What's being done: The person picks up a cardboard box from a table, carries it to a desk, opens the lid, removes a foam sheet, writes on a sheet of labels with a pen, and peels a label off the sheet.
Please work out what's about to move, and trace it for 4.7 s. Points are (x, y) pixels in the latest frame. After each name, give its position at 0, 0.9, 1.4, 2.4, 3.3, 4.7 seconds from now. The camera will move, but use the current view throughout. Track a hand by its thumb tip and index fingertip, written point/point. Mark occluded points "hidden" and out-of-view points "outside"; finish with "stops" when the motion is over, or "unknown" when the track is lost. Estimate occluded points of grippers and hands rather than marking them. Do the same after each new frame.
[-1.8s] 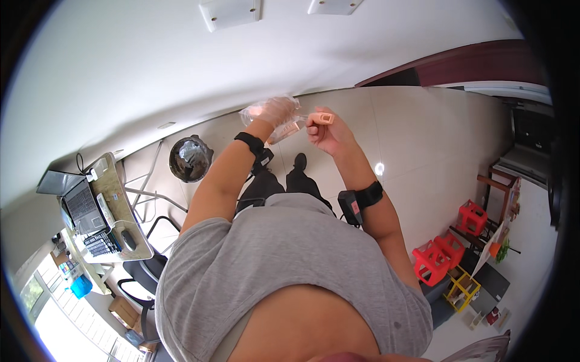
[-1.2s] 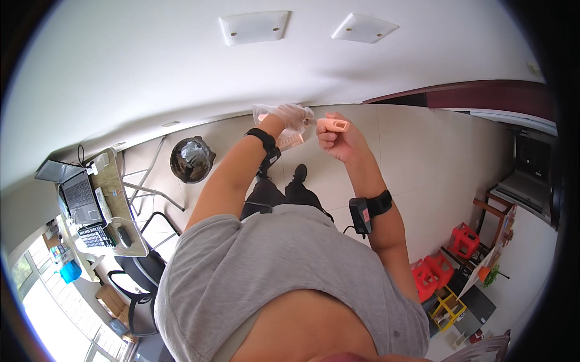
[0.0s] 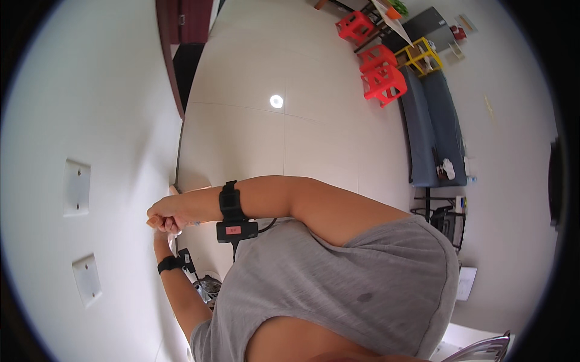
peach broom with metal pole: (155, 222) (162, 206) stops
peach long-handled dustpan: (176, 192) (199, 209) stops
left hand: (178, 219)/(170, 215) (183, 285)/(179, 286) (286, 303)/(282, 300) (399, 287)/(391, 284) (416, 301)/(414, 299) outside
right hand: (153, 223)/(161, 217) (131, 189)/(133, 187) (155, 222)/(167, 234) (335, 343)/(342, 340) (371, 352)/(376, 350) outside

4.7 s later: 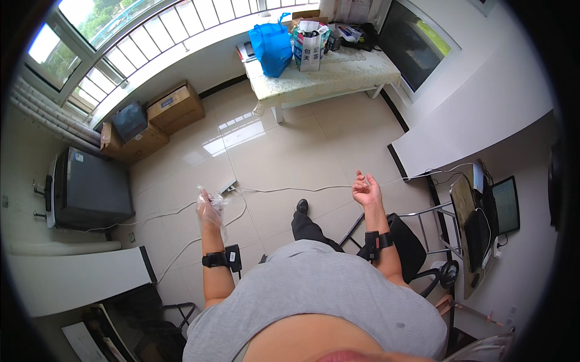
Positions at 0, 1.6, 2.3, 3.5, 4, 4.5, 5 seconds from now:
white printed tote bag: (310, 45) (310, 45) (312, 48) (358, 58) (355, 45) stops
left hand: (202, 190)/(209, 197) (296, 43)/(288, 49) (303, 50)/(299, 53) (356, 54)/(353, 57) (328, 49)/(328, 54) (293, 72)/(294, 76) (294, 75)/(296, 80)
right hand: (367, 172)/(358, 170) (331, 38)/(329, 44) (326, 52)/(327, 56) (369, 55)/(372, 59) (345, 34)/(348, 34) (318, 58)/(328, 53) (319, 61)/(326, 58)

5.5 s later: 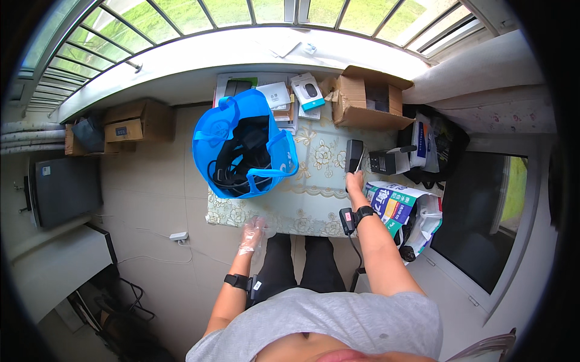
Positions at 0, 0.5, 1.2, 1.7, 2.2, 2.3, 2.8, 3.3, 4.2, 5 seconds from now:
black-handled scissors: (358, 168) (264, 267) (152, 344) outside outside outside outside outside outside (129, 354)
left hand: (263, 219)/(263, 219) (245, 260)/(248, 241) (147, 342)/(149, 339) outside/(138, 359) outside outside outside outside outside outside
right hand: (350, 174)/(356, 173) (268, 275)/(259, 274) (151, 335)/(155, 334) (133, 360)/(142, 359) outside outside outside outside outside (132, 354)/(130, 352)

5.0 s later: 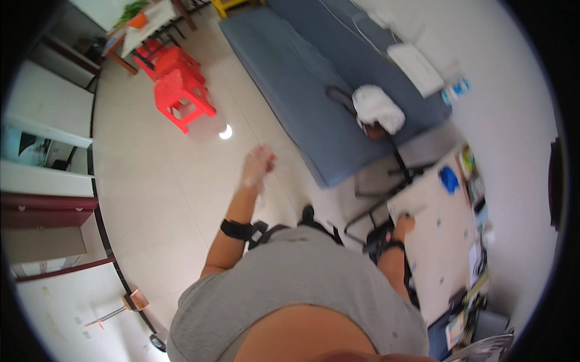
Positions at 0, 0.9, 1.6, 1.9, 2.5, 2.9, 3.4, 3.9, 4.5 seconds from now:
left hand: (270, 149)/(271, 149) (154, 62)/(168, 61) (153, 22)/(159, 21) (155, 14)/(159, 14) (157, 8)/(159, 9) (154, 10)/(156, 11) (150, 12)/(153, 13) stops
right hand: (404, 215)/(408, 217) (309, 48)/(309, 50) outside outside outside outside outside outside outside

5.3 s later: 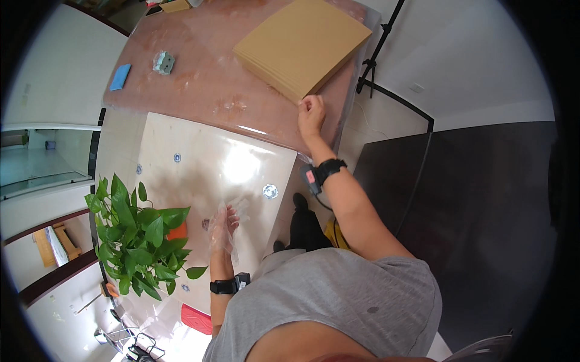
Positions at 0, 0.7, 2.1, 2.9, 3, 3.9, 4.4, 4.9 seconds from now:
flat brown cardboard box: (303, 47) (297, 90) (114, 253) outside outside outside outside outside
left hand: (223, 208)/(229, 207) (205, 239)/(213, 235) (173, 339)/(176, 325) outside outside outside outside outside
right hand: (302, 103)/(305, 105) (295, 136)/(304, 136) (175, 307)/(157, 290) outside/(182, 359) outside outside outside outside

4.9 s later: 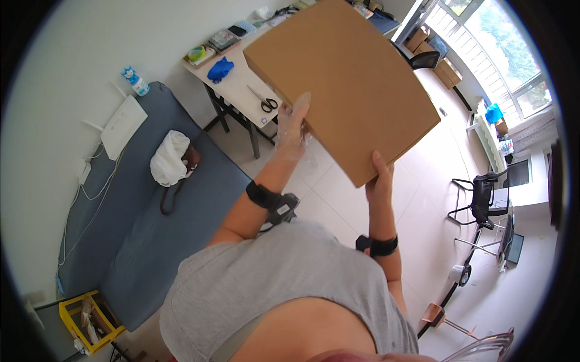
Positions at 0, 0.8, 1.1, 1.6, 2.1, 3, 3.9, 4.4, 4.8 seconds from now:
flat brown cardboard box: (343, 86) (328, 32) (310, 36) (301, 47) (300, 50) (300, 40) (292, 32) (297, 30) (299, 27)
left hand: (304, 101)/(298, 97) (273, 49)/(267, 49) (265, 54)/(261, 56) (268, 64)/(266, 68) (274, 68)/(276, 83) (267, 61)/(268, 76) (261, 56)/(260, 60) (256, 63)/(249, 67) (262, 65)/(256, 70)
right hand: (379, 154)/(382, 140) (374, 31)/(364, 34) (348, 22)/(341, 29) (329, 29)/(324, 37) (327, 33)/(322, 44) (329, 47)/(323, 22) (323, 35)/(317, 35) (314, 8)/(311, 7) outside

